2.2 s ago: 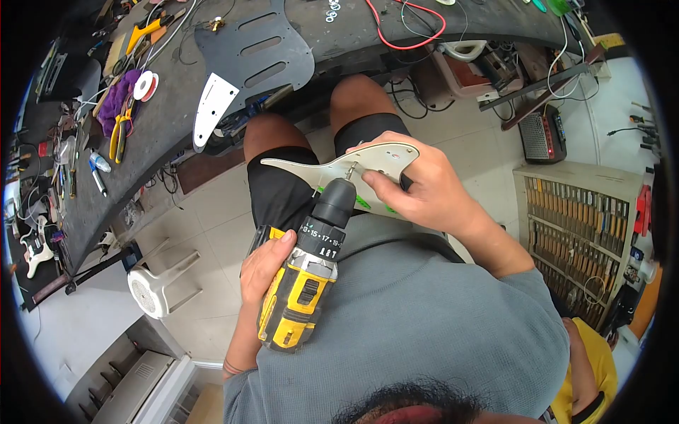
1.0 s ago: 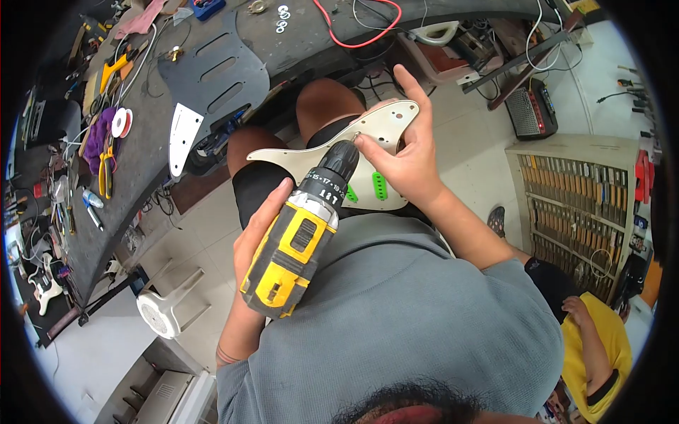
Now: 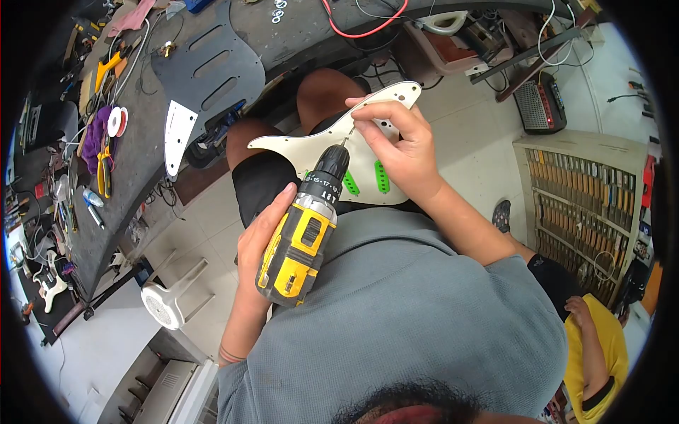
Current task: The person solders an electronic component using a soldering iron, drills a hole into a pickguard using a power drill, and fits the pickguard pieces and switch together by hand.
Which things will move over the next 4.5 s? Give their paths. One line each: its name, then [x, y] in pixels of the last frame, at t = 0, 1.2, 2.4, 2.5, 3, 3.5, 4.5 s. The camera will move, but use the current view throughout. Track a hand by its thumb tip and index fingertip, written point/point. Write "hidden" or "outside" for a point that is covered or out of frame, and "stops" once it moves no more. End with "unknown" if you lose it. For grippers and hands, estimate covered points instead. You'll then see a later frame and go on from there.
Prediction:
yellow and black cordless drill: [303, 235] [304, 245] [307, 251] [306, 252] [299, 256] [93, 177] [96, 173]
white pickguard with green pickups: [355, 159] [356, 164] [354, 166] [354, 166] [351, 163] [334, 166] [355, 160]
left hand: [309, 231]/[291, 187] [309, 242]/[290, 200] [308, 243]/[291, 200] [308, 244]/[290, 200] [295, 249]/[272, 213] [104, 184]/[75, 161] [339, 158]/[340, 146]
right hand: [360, 124]/[356, 115] [356, 136]/[352, 131] unknown

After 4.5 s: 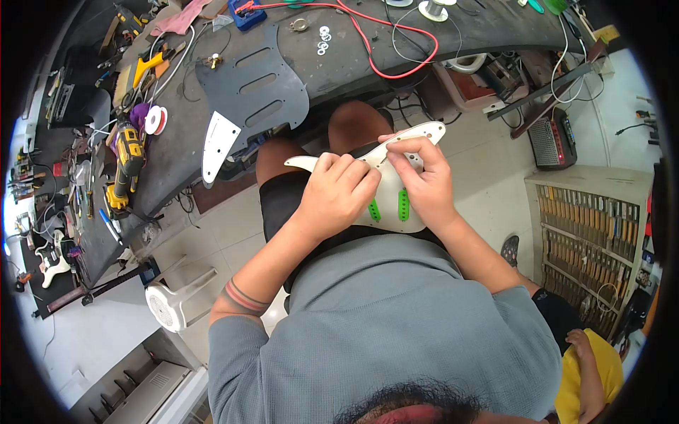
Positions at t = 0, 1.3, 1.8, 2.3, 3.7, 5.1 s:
white pickguard with green pickups: [384, 189] [391, 166] [399, 166] [400, 173] [383, 184] [379, 193]
left hand: [369, 186]/[372, 176] [324, 208]/[329, 198] [340, 213]/[334, 205] [339, 215]/[342, 212] [376, 3]/outside [382, 183]/[372, 168]
right hand: [390, 156]/[390, 150] [432, 132]/[431, 127] [435, 133]/[433, 129] [435, 137]/[433, 131] [412, 139]/[410, 134] [387, 166]/[384, 156]

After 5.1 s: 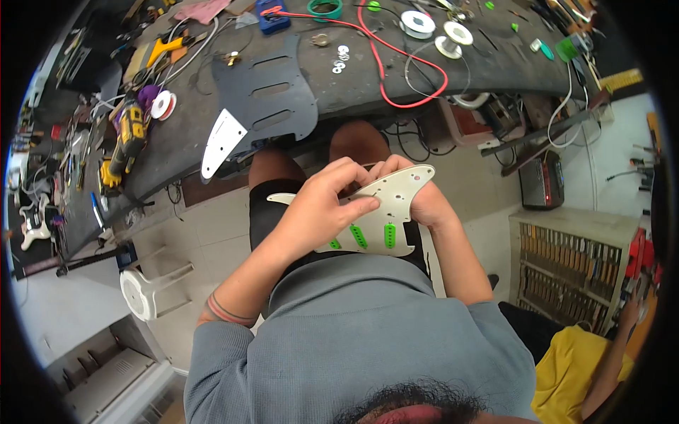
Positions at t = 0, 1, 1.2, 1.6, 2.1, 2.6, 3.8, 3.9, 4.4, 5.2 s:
white pickguard with green pickups: [369, 214] [79, 242] [31, 202] [104, 108] [115, 112] [112, 117] stops
black pickguard with foil patch: [265, 101] [265, 101] [265, 101] [265, 101] [265, 101] [265, 101] [265, 101] [265, 101] [265, 98] [260, 133]
pickup selector switch: hidden [408, 129] [384, 127] [342, 77] [344, 65] [345, 56] stops
left hand: [375, 205]/[367, 190] [45, 303]/[38, 307] [28, 248]/[22, 256] [92, 132]/[90, 133] [104, 140]/[104, 132] [131, 149]/[127, 142] [166, 125]/[164, 120] [166, 125]/[165, 120] [192, 179]/[196, 141] [202, 196]/[208, 166]
right hand: [381, 189]/[379, 180] [417, 122]/[411, 117] [390, 115]/[385, 113] [337, 68]/[336, 65] [343, 54]/[345, 49] [354, 45]/[353, 39] [395, 30]/[389, 24] [385, 32]/[378, 24] [335, 87]/[337, 80] [294, 118]/[288, 122]

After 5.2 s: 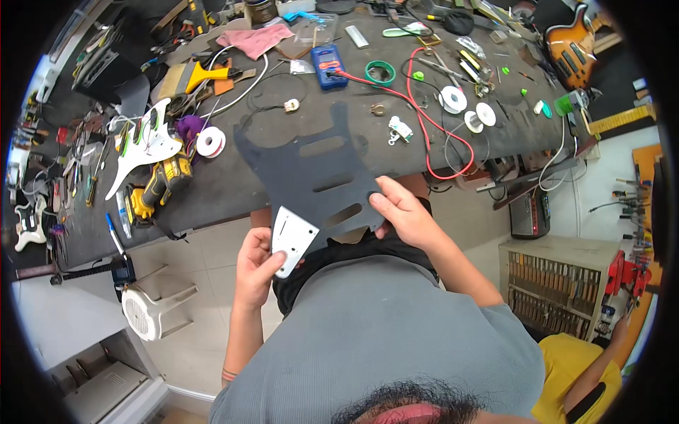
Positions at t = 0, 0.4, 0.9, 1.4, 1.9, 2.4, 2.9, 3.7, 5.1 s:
black pickguard with foil patch: [312, 185] [276, 175] [299, 187] [297, 189] [267, 169] [308, 161] [338, 136] [329, 133] [305, 181]
pickup selector switch: [402, 130] [402, 130] [401, 133] [399, 154] [378, 174] [356, 180] [373, 166] [370, 170] [347, 191]
left hand: [280, 250]/[277, 219] [260, 212]/[253, 167] [281, 217]/[282, 175] [279, 220]/[284, 178] [283, 222]/[272, 157] [324, 165]/[282, 113] [340, 158]/[306, 104] [342, 161]/[303, 112] [270, 219]/[284, 199]
right hand: [371, 193]/[359, 191] [406, 142]/[413, 131] [408, 143]/[414, 131] [398, 164]/[398, 149] [384, 187]/[376, 161] [362, 196]/[357, 159] [375, 178]/[369, 145] [377, 174]/[363, 147] [365, 195]/[343, 185]

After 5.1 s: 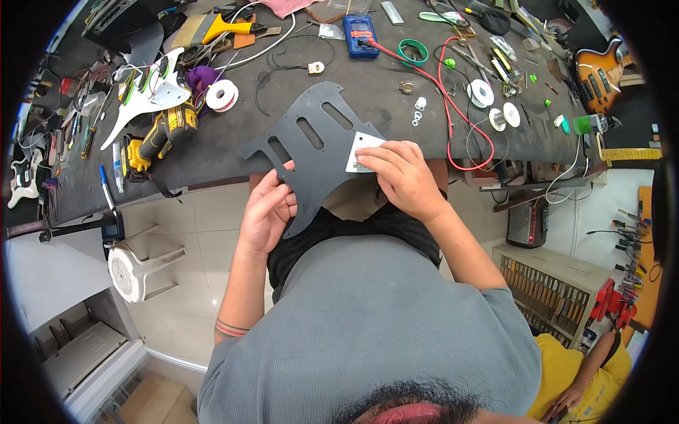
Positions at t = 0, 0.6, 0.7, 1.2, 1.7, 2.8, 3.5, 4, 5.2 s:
white pickguard with green pickups: [150, 92] [150, 92] [150, 92] [150, 92] [150, 92] [150, 92] [162, 83] [146, 87] [388, 200]
black pickguard with foil patch: [318, 148] [317, 150] [317, 150] [322, 150] [316, 149] [243, 120] [115, 198] [96, 241] [256, 243]
pickup selector switch: [362, 165] [368, 165] [369, 168] [369, 171] [368, 173] [415, 146] hidden hidden hidden
left hand: [277, 184]/[295, 164] [293, 181]/[296, 167] [294, 181]/[296, 166] [293, 183]/[295, 169] [293, 181]/[296, 168] [259, 173]/[243, 160] [140, 239]/[129, 235] [112, 279]/[108, 273] [181, 264]/[172, 272]
right hand: [383, 172]/[363, 157] [387, 175]/[386, 145] [390, 175]/[391, 145] [398, 180]/[404, 149] [379, 180]/[378, 166] [416, 150]/[409, 131] [181, 110]/[197, 85] [158, 99]/[176, 78] [365, 79]/[380, 95]

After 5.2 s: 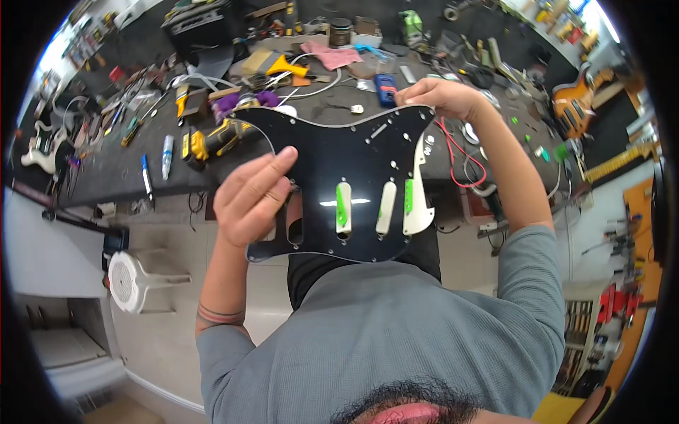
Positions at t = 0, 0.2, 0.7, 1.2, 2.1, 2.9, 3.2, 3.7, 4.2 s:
white pickguard with green pickups: [414, 196] [365, 217] [323, 111] [277, 96] [224, 82] [234, 79] stops
black pickguard with foil patch: [339, 185] [379, 199] [322, 212] [328, 189] [334, 166] [352, 142] [364, 138] stops
pickup selector switch: hidden hidden hidden hidden hidden [432, 164] [433, 167] [430, 174] [418, 171]
left hand: [286, 180]/[279, 181] [325, 187]/[316, 188] [261, 197]/[256, 188] unknown
right hand: [406, 104]/[412, 116] [416, 126]/[425, 139] [366, 47]/[383, 58] unknown

